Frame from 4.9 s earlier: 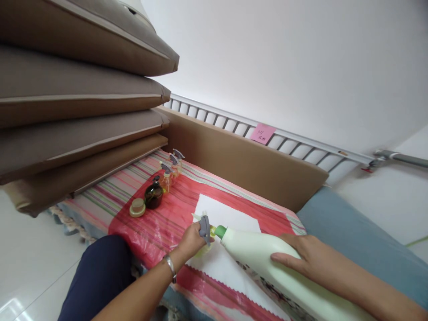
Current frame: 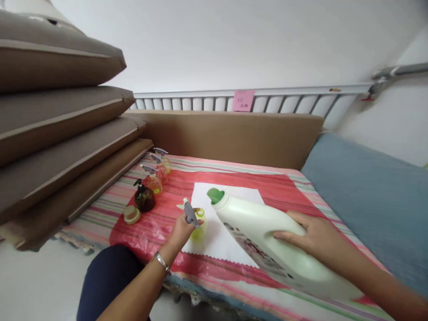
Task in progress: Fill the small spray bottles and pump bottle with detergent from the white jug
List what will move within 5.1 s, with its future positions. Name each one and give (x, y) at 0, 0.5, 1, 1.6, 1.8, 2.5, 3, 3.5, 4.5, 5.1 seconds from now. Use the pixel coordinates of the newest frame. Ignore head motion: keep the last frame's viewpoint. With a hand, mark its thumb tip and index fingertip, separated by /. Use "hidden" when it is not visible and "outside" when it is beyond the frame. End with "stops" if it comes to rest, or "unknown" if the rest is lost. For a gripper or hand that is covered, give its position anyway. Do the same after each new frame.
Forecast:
white detergent jug: (271, 239) (262, 243) (262, 237) (264, 232) (263, 231) (262, 231) (262, 231) (261, 230) (263, 233) (249, 223)
grey trigger spray head: (190, 212) (193, 214) (196, 216) (198, 216) (198, 216) (198, 217) (199, 217) (199, 217) (196, 215) (186, 211)
right hand: (271, 229)/(273, 226) (262, 231)/(265, 227) (261, 226)/(265, 219) (262, 224)/(269, 218) (261, 223)/(269, 217) (262, 224)/(270, 217) (260, 221)/(271, 216) (259, 221)/(271, 216) (258, 223)/(266, 216) (267, 211)/(278, 224)

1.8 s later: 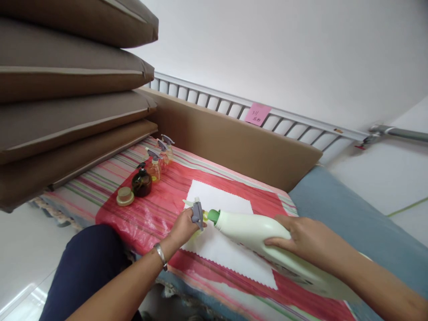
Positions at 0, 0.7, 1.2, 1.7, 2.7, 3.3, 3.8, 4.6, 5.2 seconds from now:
white detergent jug: (273, 244) (273, 244) (274, 244) (274, 244) (273, 246) (258, 234) (239, 218) stops
small yellow spray bottle: (197, 229) (197, 230) (198, 231) (198, 231) (196, 231) (191, 225) stops
grey trigger spray head: (197, 213) (197, 214) (198, 214) (198, 215) (196, 212) (187, 206) (189, 205) (189, 207) (254, 186)
left hand: (206, 224)/(204, 213) (206, 225)/(204, 213) (205, 225)/(204, 214) (206, 225)/(205, 214) (205, 223)/(202, 212) (200, 216)/(197, 205) (200, 216)/(197, 206) (195, 215)/(196, 204) (190, 217)/(182, 189)
right hand: (268, 236)/(273, 231) (269, 237)/(275, 232) (268, 234)/(278, 232) (267, 234)/(278, 231) (265, 235)/(271, 229) (274, 226)/(280, 239) (244, 223)/(247, 227) (208, 218)/(208, 209) (251, 193)/(249, 191)

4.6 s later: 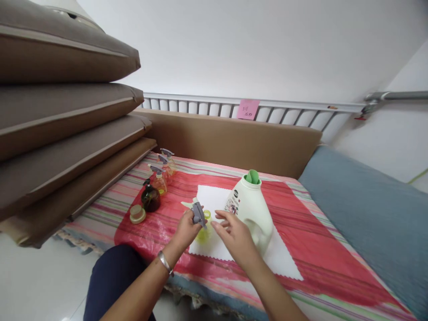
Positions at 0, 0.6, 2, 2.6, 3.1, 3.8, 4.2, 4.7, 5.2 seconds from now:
grey trigger spray head: (198, 213) (248, 182) (206, 206) (208, 206) (209, 209) (211, 209) (212, 209) (214, 210) (215, 211)
left hand: (205, 220)/(204, 209) (200, 223)/(188, 197) (212, 239)/(206, 215) stops
right hand: (215, 220)/(215, 212) (246, 190)/(246, 188) (207, 209)/(209, 213) (205, 212)/(208, 217) (205, 218)/(206, 215) (205, 218)/(206, 214) stops

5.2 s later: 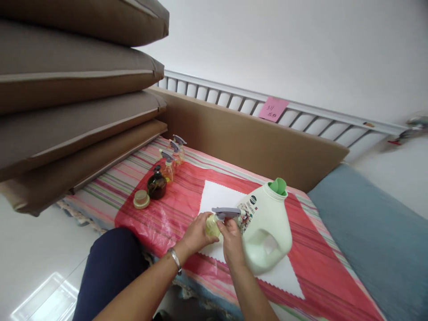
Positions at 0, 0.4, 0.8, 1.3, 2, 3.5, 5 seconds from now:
right hand: (218, 219)/(218, 212) (219, 232)/(221, 223) (228, 220)/(217, 203) (213, 213)/(214, 203) (216, 199)/(216, 190) (214, 220)/(216, 211) (212, 221)/(213, 216)

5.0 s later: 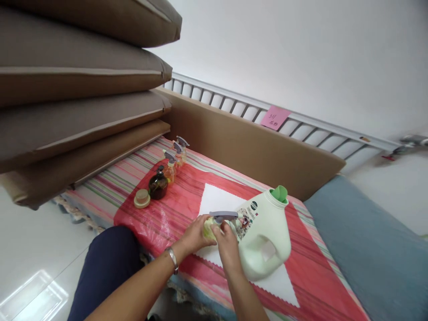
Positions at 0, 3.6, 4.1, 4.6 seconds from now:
small yellow spray bottle: (210, 229) (313, 222) stops
grey trigger spray head: (224, 217) (329, 209) stops
dark green pump bottle: (158, 186) (160, 189) (214, 274) (231, 315)
black pump head: (160, 169) (161, 172) (204, 238) (210, 295)
left hand: (217, 243)/(213, 216) (168, 176)/(164, 173) (212, 258)/(213, 239) (237, 300)/(229, 303)

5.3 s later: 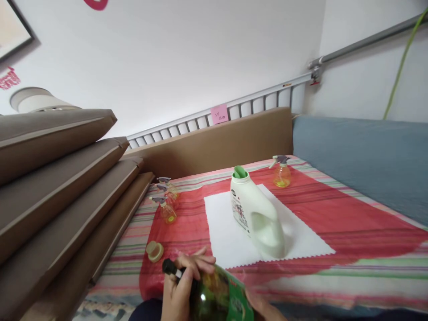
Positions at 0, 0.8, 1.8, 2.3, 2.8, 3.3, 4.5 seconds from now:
white detergent jug: (253, 211) (253, 211) (253, 211) (253, 211) (253, 211) (253, 211) (285, 239)
dark green pump bottle: (221, 297) (224, 292) (230, 286) (239, 274) (230, 256) (216, 239) (220, 246)
black pump head: (171, 268) (175, 271) (179, 256) (157, 242) (204, 240) (203, 231) (212, 242)
left hand: (192, 260)/(197, 276) (199, 270)/(204, 284) (196, 245)/(199, 258) (164, 230)/(168, 236) (220, 242)/(215, 236) (216, 231)/(212, 229) (224, 246)/(217, 232)
right hand: (247, 286)/(218, 273) (257, 302)/(225, 268) (252, 268)/(224, 270) (256, 271)/(244, 258) (242, 244)/(225, 248) (260, 248)/(259, 237) (276, 222)/(269, 204)

